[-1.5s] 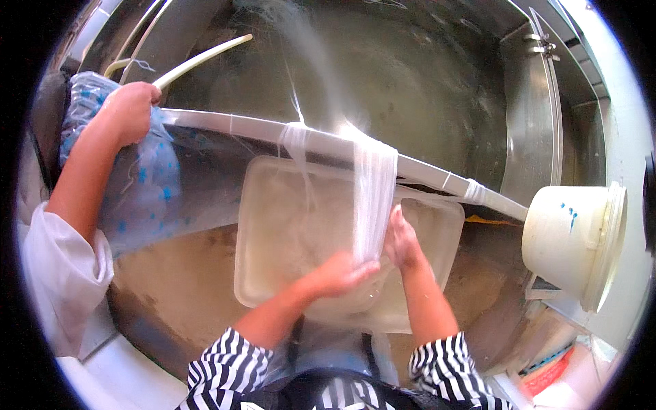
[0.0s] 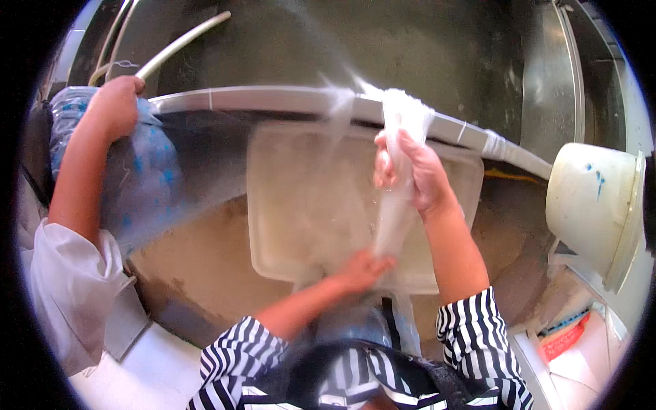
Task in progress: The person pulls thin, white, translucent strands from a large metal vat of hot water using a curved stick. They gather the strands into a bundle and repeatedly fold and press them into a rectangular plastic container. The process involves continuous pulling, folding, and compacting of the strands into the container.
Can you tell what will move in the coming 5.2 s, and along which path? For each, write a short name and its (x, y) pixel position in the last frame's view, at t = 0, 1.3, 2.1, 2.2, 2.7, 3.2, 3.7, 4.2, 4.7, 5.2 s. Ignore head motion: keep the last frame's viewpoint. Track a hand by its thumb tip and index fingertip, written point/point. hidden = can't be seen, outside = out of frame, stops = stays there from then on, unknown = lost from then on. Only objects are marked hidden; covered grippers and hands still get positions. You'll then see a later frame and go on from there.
bundle of white noodle strands: (398, 179) (395, 190) (364, 183) (385, 197) (389, 204) (371, 213) (377, 226) (364, 258) (326, 305) (380, 335)
left hand: (388, 258)/(387, 250) (388, 284)/(388, 290) (346, 282)/(344, 283) (344, 280)/(344, 284) (345, 291)/(344, 297) (356, 300)/(354, 305) (358, 322)/(351, 328) (349, 322)/(344, 327) (318, 324)/(330, 324) (318, 336)/(397, 332)
right hand: (406, 143)/(377, 154) (380, 267)/(376, 255) (341, 192)/(338, 206) (357, 239)/(358, 252) (374, 270)/(378, 261) (387, 154)/(388, 152) (371, 279)/(376, 265) (411, 138)/(427, 127) (402, 235)/(405, 233) (366, 347)/(356, 319)

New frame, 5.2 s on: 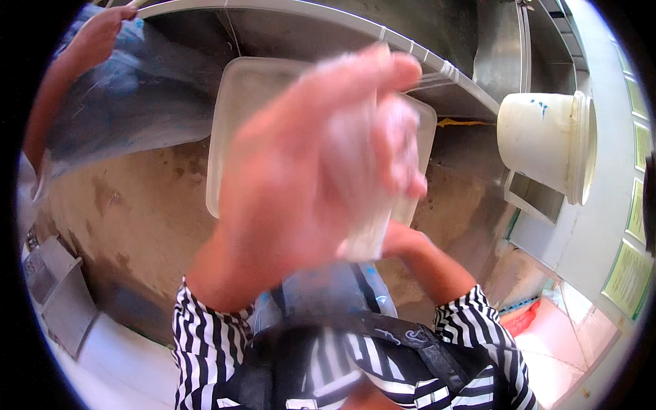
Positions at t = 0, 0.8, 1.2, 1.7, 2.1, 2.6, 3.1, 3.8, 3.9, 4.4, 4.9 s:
bundle of white noodle strands: (364, 190) (380, 187) (393, 137) (335, 163) (337, 138) (341, 128) (325, 191) (312, 142) stops
rectangular white plastic tub: (316, 149) (316, 149) (316, 149) (316, 149) (316, 149) (316, 149) (316, 149) (316, 149) (316, 149) (316, 149) (296, 157)
left hand: (327, 67)/(399, 91) (398, 156)/(368, 121) (377, 195)/(377, 183) (346, 187)/(335, 180) (348, 166)/(321, 133) (345, 142)/(328, 121) (316, 192)/(314, 179) (286, 183)/(274, 171) (271, 185)/(256, 174) (271, 172)/(266, 172) (224, 228)/(224, 230)
right hand: (339, 253)/(324, 219) (377, 159)/(387, 138) (426, 113)/(398, 92) (339, 195)/(326, 175) (350, 160)/(352, 149) (365, 139)/(366, 126) (344, 210)/(348, 179) (361, 138)/(364, 128) (354, 131)/(354, 122) (381, 185)/(386, 180) (446, 119)/(451, 121)

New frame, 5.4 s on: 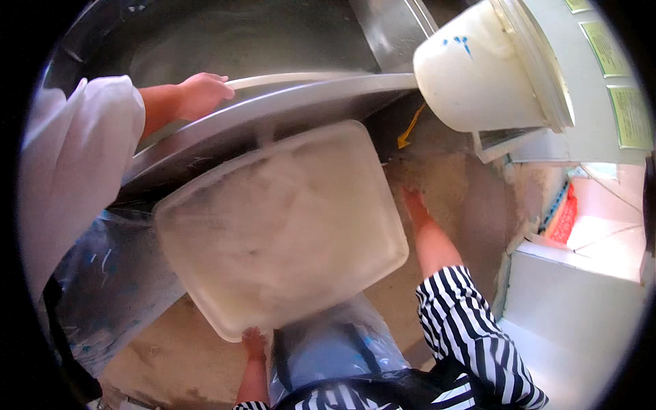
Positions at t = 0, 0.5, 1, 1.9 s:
rectangular white plastic tub: (284, 228) (282, 230) (271, 222) (258, 216)
left hand: (255, 330)/(254, 329) (252, 332)/(240, 339) (215, 67)/(128, 61) (277, 290)/(260, 291)
right hand: (396, 187)/(405, 187) (376, 203)/(392, 197) (361, 201)/(377, 193) (348, 195)/(364, 190)

